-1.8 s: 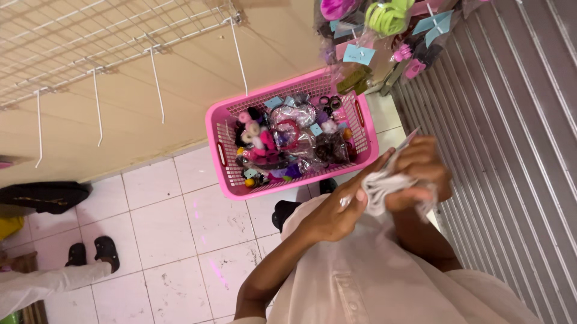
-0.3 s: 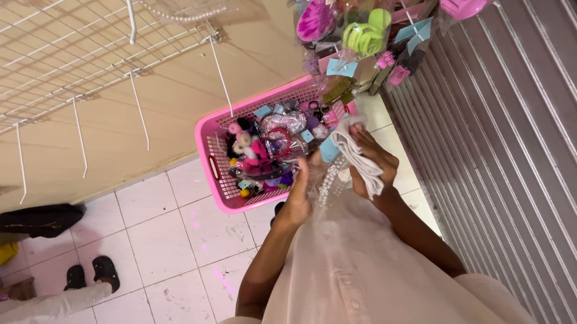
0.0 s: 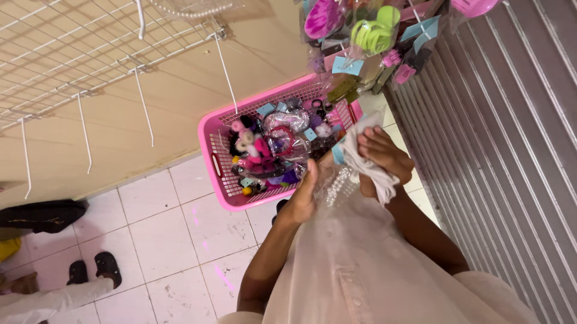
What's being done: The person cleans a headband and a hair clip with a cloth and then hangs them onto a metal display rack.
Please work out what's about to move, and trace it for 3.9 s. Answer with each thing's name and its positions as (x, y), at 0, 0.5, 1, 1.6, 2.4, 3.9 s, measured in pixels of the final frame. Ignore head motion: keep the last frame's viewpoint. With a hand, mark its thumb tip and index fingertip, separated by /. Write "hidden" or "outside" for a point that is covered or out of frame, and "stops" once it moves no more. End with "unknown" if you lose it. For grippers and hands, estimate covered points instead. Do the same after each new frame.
folded white cloth: (365, 160) (352, 174) (343, 178) (378, 131) (337, 183) (315, 204)
bagged pearl headband with blue tag: (339, 182) (339, 170) (339, 161) (353, 155) (336, 140) (321, 136)
left hand: (307, 160)/(344, 144) (299, 141)/(352, 107) (310, 152)/(351, 110) (356, 168)/(335, 110) (268, 111)/(323, 88) (225, 107)/(276, 70)
right hand: (353, 176)/(354, 150) (339, 180)/(338, 173) (342, 177)/(341, 163) (362, 142)/(358, 120) (320, 202)/(318, 197) (313, 209)/(310, 213)

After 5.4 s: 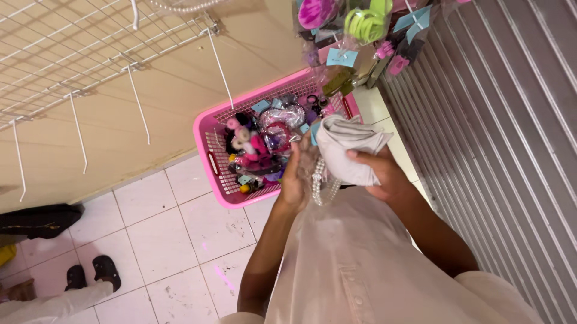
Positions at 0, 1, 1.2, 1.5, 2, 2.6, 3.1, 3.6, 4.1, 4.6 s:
folded white cloth: (350, 149) (276, 188) (299, 149) (294, 162) (329, 148) (347, 158) (364, 138) (379, 130) (315, 153) (292, 152)
bagged pearl headband with blue tag: (323, 176) (277, 176) (280, 187) (277, 173) (265, 174) (265, 167) (272, 108) (270, 105) (265, 94) (260, 85)
left hand: (289, 140)/(320, 122) (241, 174)/(273, 149) (248, 180)/(280, 150) (231, 153)/(276, 122) (193, 121)/(257, 104) (182, 150)/(220, 128) (272, 160)/(279, 114) (295, 155)/(273, 106) (273, 150)/(277, 98) (237, 160)/(267, 93)
right hand: (354, 151)/(345, 128) (276, 199)/(274, 173) (281, 174)/(291, 142) (295, 186)/(289, 147) (337, 135)/(309, 136) (350, 147)/(326, 128) (394, 114)/(358, 98) (363, 133)/(382, 114) (310, 163)/(309, 163) (290, 168)/(292, 161)

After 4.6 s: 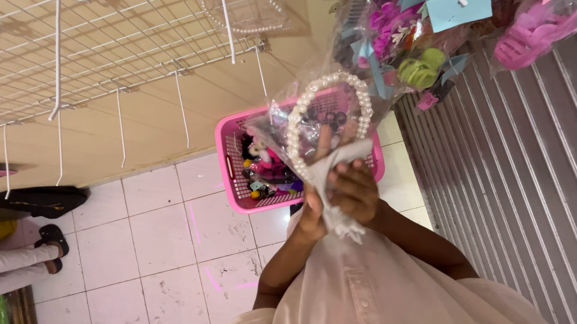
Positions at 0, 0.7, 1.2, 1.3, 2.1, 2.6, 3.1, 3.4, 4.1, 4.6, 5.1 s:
folded white cloth: (335, 183) (348, 175) (348, 146) (329, 167) (334, 193) (353, 166) (352, 167) (319, 179) (368, 171) (348, 171) (363, 146)
bagged pearl headband with blue tag: (328, 124) (283, 150) (262, 152) (262, 144) (297, 153) (313, 134) (299, 149) (299, 140) (354, 130) (330, 118) (326, 141)
left hand: (302, 196)/(327, 128) (277, 198)/(271, 151) (255, 193)/(251, 146) (255, 183)/(252, 140) (306, 170)/(305, 142) (282, 161)/(299, 143) (295, 167)/(300, 151) (290, 185)/(310, 158) (356, 178)/(345, 146) (335, 165)/(336, 140) (339, 178)/(341, 151)
right hand: (331, 198)/(334, 191) (339, 182)/(342, 183) (336, 160)/(344, 158) (324, 180)/(326, 175) (332, 181)/(327, 170) (349, 155)/(345, 149) (351, 172)/(349, 153) (324, 203)/(316, 177) (370, 188)/(367, 164) (343, 186)/(358, 152) (348, 173)/(354, 145)

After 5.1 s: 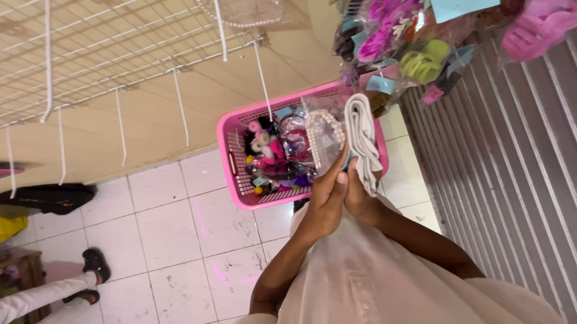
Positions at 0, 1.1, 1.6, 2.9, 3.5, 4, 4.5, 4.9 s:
folded white cloth: (362, 140) (407, 169) (382, 175) (336, 186) (383, 164) (363, 190) (339, 182) (338, 193)
bagged pearl headband with blue tag: (325, 137) (331, 153) (315, 197) (349, 151) (364, 163) (363, 172) (367, 149) (363, 159)
left hand: (339, 174)/(341, 146) (281, 172)/(294, 151) (298, 164)/(324, 152) (326, 186)/(342, 176) (361, 197)/(354, 150) (356, 182)/(351, 141) (314, 168)/(343, 157) (306, 166)/(339, 143)
right hand: (348, 168)/(353, 139) (402, 155)/(383, 136) (388, 171)/(364, 162) (332, 202)/(336, 176) (352, 187)/(358, 160) (346, 211)/(350, 188) (343, 198)/(341, 185) (348, 201)/(343, 182)

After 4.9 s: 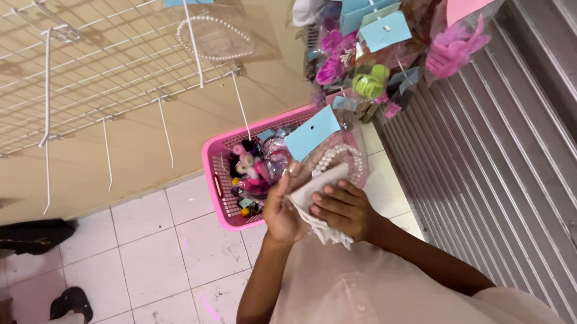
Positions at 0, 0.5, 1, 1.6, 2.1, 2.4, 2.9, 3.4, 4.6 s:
folded white cloth: (319, 200) (350, 163) (327, 194) (374, 173) (346, 198) (380, 237) (376, 217) (379, 203) (369, 180)
bagged pearl headband with blue tag: (335, 164) (323, 171) (325, 138) (329, 153) (333, 161) (306, 157) (313, 195) (314, 167) (315, 153)
left hand: (283, 173)/(314, 151) (264, 162)/(293, 127) (251, 129)/(283, 106) (254, 139)/(293, 100) (264, 149)/(310, 120) (226, 144)/(267, 110) (262, 185)/(296, 174) (322, 188)/(327, 164) (319, 185)/(310, 141)
right hand: (329, 207)/(323, 189) (346, 175)/(344, 158) (320, 200)/(314, 185) (358, 173)/(354, 159) (344, 193)/(339, 182) (363, 204)/(356, 195) (373, 195)/(362, 192) (381, 166)/(373, 165) (364, 188)/(362, 184)

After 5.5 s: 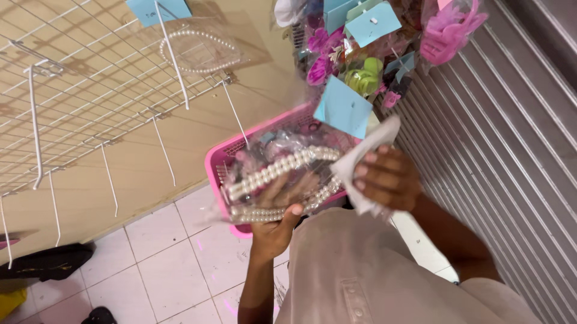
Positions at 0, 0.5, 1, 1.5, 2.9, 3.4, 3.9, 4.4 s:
folded white cloth: (365, 165) (335, 188) (336, 175) (340, 214) (200, 114) (184, 75) (177, 25) (212, 42)
bagged pearl headband with blue tag: (284, 182) (283, 191) (283, 177) (268, 202) (197, 135) (200, 111) (191, 54) (215, 54)
left hand: (299, 210)/(286, 173) (304, 207)/(299, 175) (309, 203)/(286, 171) (265, 223)/(251, 191) (217, 181)/(202, 165) (208, 145)/(212, 143) (198, 86)/(202, 84) (199, 91)/(196, 83)
right hand: (353, 179)/(359, 180) (328, 198)/(331, 196) (322, 196)/(326, 192) (321, 197)/(320, 187) (183, 97)/(178, 84) (168, 51)/(166, 43) outside (200, 8)/outside

